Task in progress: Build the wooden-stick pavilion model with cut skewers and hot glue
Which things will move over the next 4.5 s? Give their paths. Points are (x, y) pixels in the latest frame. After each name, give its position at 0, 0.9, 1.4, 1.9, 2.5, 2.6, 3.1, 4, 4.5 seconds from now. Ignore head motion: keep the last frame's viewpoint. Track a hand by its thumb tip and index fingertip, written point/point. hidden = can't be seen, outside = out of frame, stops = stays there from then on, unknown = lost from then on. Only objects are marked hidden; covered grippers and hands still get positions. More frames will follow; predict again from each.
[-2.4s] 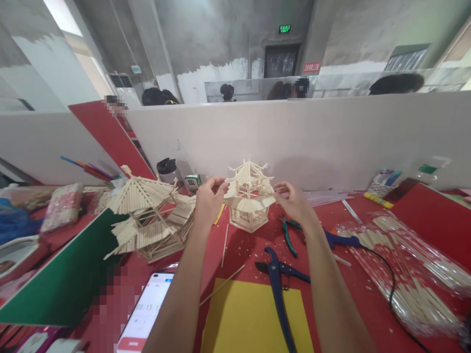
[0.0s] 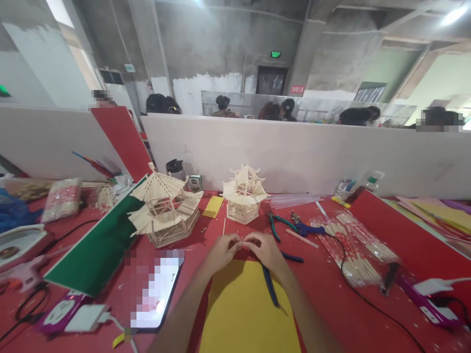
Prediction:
blue-handled cutting shears: (269, 276) (269, 276) (269, 276) (269, 276) (269, 276) (269, 276) (266, 258) (251, 235) (250, 236)
thin wooden skewer: (240, 243) (236, 243) (235, 237) (232, 229) hidden hidden hidden (229, 234) (229, 235)
left hand: (243, 243)/(244, 249) (228, 241)/(232, 244) (236, 238)/(240, 238) (234, 234)/(238, 233) (238, 239)/(238, 241) (238, 239)/(238, 242) (237, 236)/(237, 238) (233, 231)/(235, 228) (233, 231)/(236, 226)
right hand: (245, 243)/(243, 245) (255, 237)/(254, 239) (256, 235)/(252, 236) (254, 240)/(250, 243) (245, 261)/(245, 264) (246, 257)/(246, 260) (257, 271)/(267, 244) (253, 237)/(245, 235) (251, 239)/(247, 247)

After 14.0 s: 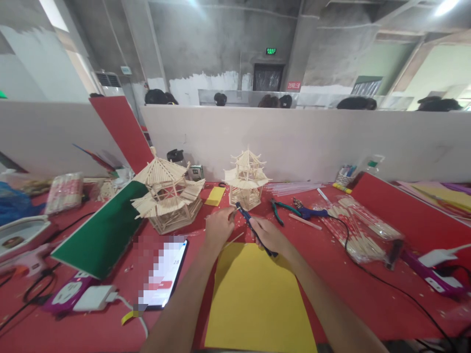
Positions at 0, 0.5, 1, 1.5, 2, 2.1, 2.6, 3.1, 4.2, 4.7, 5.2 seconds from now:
blue-handled cutting shears: (251, 223) (251, 222) (251, 221) (251, 221) (250, 219) (249, 219) (259, 218) (274, 234) (278, 247) stops
thin wooden skewer: (230, 215) (231, 215) (231, 215) (230, 215) (230, 215) (229, 215) (231, 214) (234, 215) (244, 217) (245, 235) (261, 228)
left hand: (235, 213)/(237, 212) (234, 214)/(237, 212) (234, 213)/(237, 212) (235, 213)/(237, 213) (234, 212)/(237, 212) (234, 212)/(237, 210) (236, 213)/(238, 208) (238, 215)/(241, 209) (249, 216)/(247, 212) (249, 218)/(249, 216) (250, 244)/(254, 243)
right hand: (252, 219)/(253, 234) (252, 220)/(253, 234) (251, 220)/(253, 233) (252, 220)/(254, 233) (252, 219)/(254, 233) (251, 218)/(254, 233) (256, 222)/(256, 217) (268, 233)/(272, 222) (243, 229)/(245, 208) (246, 225)/(247, 213) (260, 214)/(261, 207)

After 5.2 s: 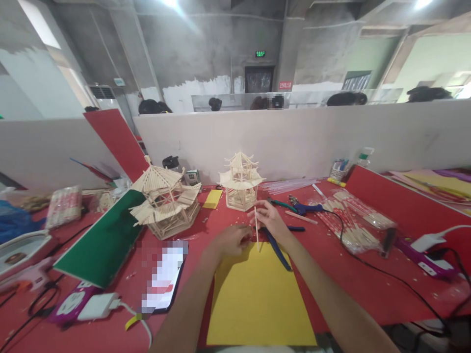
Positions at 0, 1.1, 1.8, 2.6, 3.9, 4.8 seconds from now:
thin wooden skewer: (257, 227) (253, 232) (238, 217) (230, 219) (230, 220) (243, 237)
left hand: (248, 244)/(252, 242) (249, 222)/(251, 223) (246, 216)/(249, 216) (247, 219)/(250, 217) (247, 220)/(250, 217) (252, 219)/(251, 222)
right hand: (255, 213)/(256, 207) (254, 212)/(253, 211) (249, 217)/(251, 215) stops

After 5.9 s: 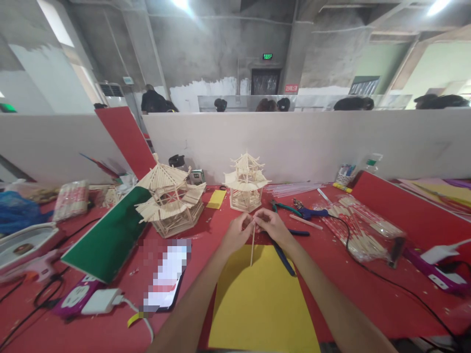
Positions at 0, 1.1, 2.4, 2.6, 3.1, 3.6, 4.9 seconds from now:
thin wooden skewer: (253, 242) (252, 241) (251, 244) (253, 244) (264, 247) (270, 238) (260, 224)
left hand: (257, 221)/(256, 226) (254, 221)/(255, 228) (255, 221)/(252, 224) (257, 221)/(252, 224) (257, 223)/(251, 222) (256, 221)/(253, 218) (254, 218)/(253, 215)

